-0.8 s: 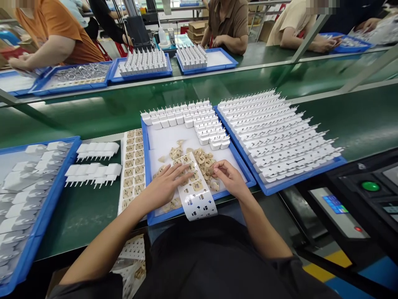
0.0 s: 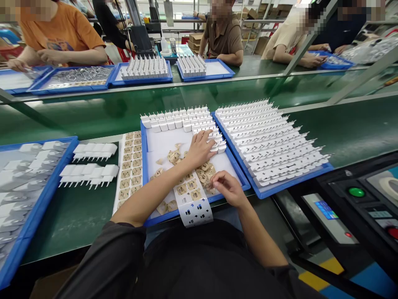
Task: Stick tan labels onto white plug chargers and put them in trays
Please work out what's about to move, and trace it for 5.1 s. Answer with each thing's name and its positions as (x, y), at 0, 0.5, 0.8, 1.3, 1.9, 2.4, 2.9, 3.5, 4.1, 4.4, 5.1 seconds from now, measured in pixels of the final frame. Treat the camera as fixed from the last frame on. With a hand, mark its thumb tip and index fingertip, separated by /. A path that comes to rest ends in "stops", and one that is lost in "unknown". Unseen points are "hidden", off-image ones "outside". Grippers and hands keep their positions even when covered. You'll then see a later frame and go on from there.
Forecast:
white plug charger: (211, 147) (190, 165) (188, 168) (188, 169) (189, 172) (189, 172) (189, 172) (188, 173) (188, 174) stops
tan label: (209, 184) (205, 178) (193, 174) (192, 174) (192, 173) (191, 172) (191, 172) (190, 173) stops
left hand: (215, 152)/(214, 145) (188, 164)/(184, 159) (184, 166)/(185, 162) (187, 177)/(190, 163) (189, 180)/(192, 164) (190, 180)/(192, 164) (189, 180)/(192, 164) (190, 181)/(188, 168) (190, 181)/(190, 171) (189, 181)/(190, 171) (192, 185)/(191, 169)
right hand: (214, 183)/(212, 182) (212, 183)/(210, 184) (198, 172)/(197, 172) (197, 170)/(198, 170) (197, 169)/(198, 169) (197, 170)/(197, 170) (195, 170)/(197, 170) (198, 167)/(199, 161) (194, 170)/(194, 169) (195, 170)/(193, 169) (197, 173)/(195, 172)

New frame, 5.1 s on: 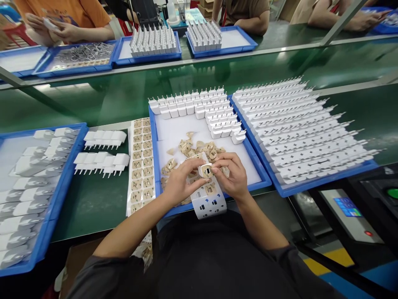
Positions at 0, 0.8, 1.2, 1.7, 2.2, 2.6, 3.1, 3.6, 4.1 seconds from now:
white backing strip with tan labels: (206, 193) (206, 193) (206, 193) (206, 193) (206, 193) (206, 193) (206, 193) (206, 193) (201, 185)
white plug charger: (205, 170) (203, 168) (203, 167) (203, 168) (204, 170) (201, 166) (167, 162) (79, 185) (76, 193)
tan label: (206, 171) (206, 173) (206, 173) (206, 173) (205, 171) (225, 161) hidden hidden hidden
left hand: (207, 180)/(206, 164) (202, 176)/(205, 168) (203, 177)/(207, 169) (203, 177)/(207, 169) (204, 178)/(204, 165) (203, 174)/(201, 159) (174, 171)/(168, 152) (84, 184)/(71, 183) (195, 195)/(195, 179)
right hand: (214, 168)/(212, 167) (212, 170)/(212, 167) (213, 169)/(212, 167) (212, 168)/(212, 168) (213, 169)/(211, 168) (229, 160)/(226, 157) (212, 183)/(201, 180) (213, 180)/(206, 179) (216, 182)/(209, 179)

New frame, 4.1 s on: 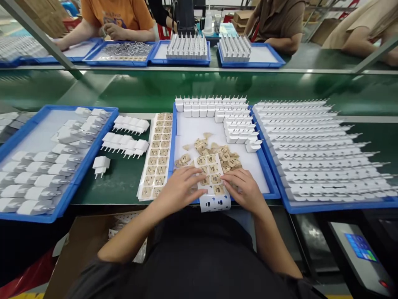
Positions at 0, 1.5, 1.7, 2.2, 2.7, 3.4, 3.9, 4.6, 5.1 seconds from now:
white backing strip with tan labels: (212, 182) (209, 191) (207, 189) (203, 189) (206, 183) stops
tan label: hidden (238, 177) (238, 178) (237, 178) (238, 178) (227, 179) (222, 169) (222, 164) (221, 165)
left hand: (205, 190)/(207, 177) (217, 200)/(218, 175) (215, 195)/(212, 169) (201, 174)/(209, 166) (221, 140)/(226, 129) (222, 155)/(218, 148) (219, 169)/(224, 151) (221, 172)/(223, 158) (221, 172)/(223, 158)
right hand: (226, 183)/(220, 179) (246, 179)/(244, 178) (246, 179)/(245, 178) (245, 179)/(243, 178) (247, 178)/(244, 178) (237, 177)/(235, 174) (229, 166)/(228, 166) (229, 162)/(228, 161) (229, 162)/(228, 161)

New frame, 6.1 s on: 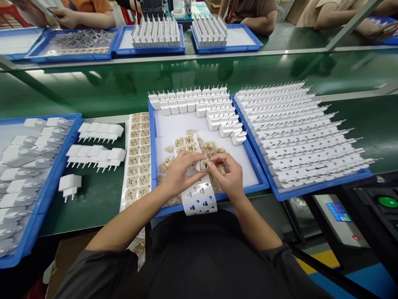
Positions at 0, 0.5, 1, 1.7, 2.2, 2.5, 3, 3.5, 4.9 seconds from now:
white plug charger: (202, 165) (201, 163) (201, 166) (203, 169) (200, 163) (196, 160) (123, 163) (82, 184) (86, 184)
tan label: (203, 166) (202, 163) (202, 167) (203, 169) (213, 171) (211, 162) hidden hidden hidden
left hand: (207, 172)/(208, 159) (207, 172)/(203, 158) (207, 174)/(204, 163) (208, 175)/(205, 165) (205, 171)/(200, 158) (202, 167)/(198, 153) (126, 168)/(117, 154) (122, 172)/(117, 162) (196, 163)/(195, 146)
right hand: (210, 164)/(211, 161) (213, 160)/(214, 155) (208, 167)/(207, 160) (210, 168)/(208, 162) (216, 175)/(214, 175) (221, 165)/(213, 161) (202, 186)/(195, 186) (202, 185)/(195, 181) (219, 155)/(217, 155)

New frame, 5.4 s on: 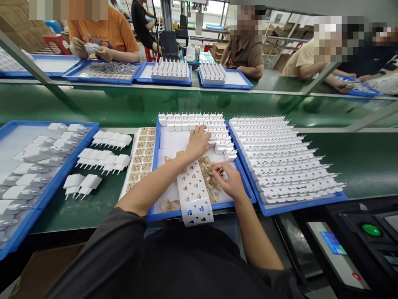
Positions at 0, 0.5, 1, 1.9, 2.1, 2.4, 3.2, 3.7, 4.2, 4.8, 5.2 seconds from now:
white plug charger: hidden (198, 164) (194, 167) (193, 170) (194, 170) (193, 171) (192, 170) (194, 174) (193, 174) (192, 170) (187, 161)
tan label: (210, 170) (201, 178) (197, 175) (196, 171) (196, 171) (195, 171) (193, 171) (195, 176) (194, 176) (193, 178) (198, 168)
left hand: (210, 144)/(210, 137) (195, 164)/(196, 153) (195, 176)/(198, 160) (196, 178)/(199, 163) (196, 178)/(200, 163) (196, 178)/(200, 165) (195, 176)/(195, 165) (194, 178)/(198, 172) (194, 178)/(198, 171) (195, 177)/(194, 165) (192, 169)/(188, 157)
right hand: (215, 171)/(214, 171) (209, 177)/(209, 175) (202, 172)/(202, 171) (202, 168)/(201, 168) (202, 169)/(201, 168) (200, 169)/(201, 168) (197, 172)/(196, 166) (199, 170)/(199, 170) (199, 171)/(199, 170) (199, 179)/(199, 179) (203, 171)/(199, 168)

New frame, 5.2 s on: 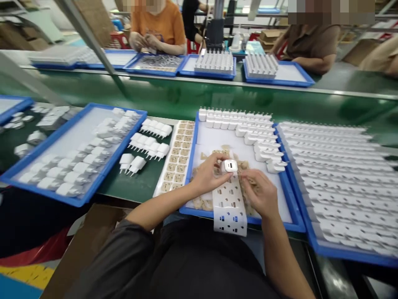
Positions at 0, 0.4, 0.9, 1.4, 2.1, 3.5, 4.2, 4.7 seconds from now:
white plug charger: (229, 166) (164, 166) (135, 165) stops
white plug charger: hidden hidden hidden hidden hidden (236, 166) (227, 174) (232, 177)
tan label: hidden hidden hidden hidden hidden (230, 197) (232, 188) (236, 181)
left hand: (232, 175)/(230, 161) (172, 165)/(167, 154) (141, 164)/(132, 157) (214, 176)/(216, 164) (219, 179)/(219, 162) (235, 173)/(238, 158) (228, 182)/(237, 165) (227, 182)/(239, 170)
right hand: (244, 179)/(239, 175) (231, 187)/(226, 186) (230, 188)/(226, 188) (236, 179)/(231, 177) (221, 169)/(220, 170) (237, 198)/(234, 197) (237, 183)/(236, 184) (244, 179)/(245, 178)

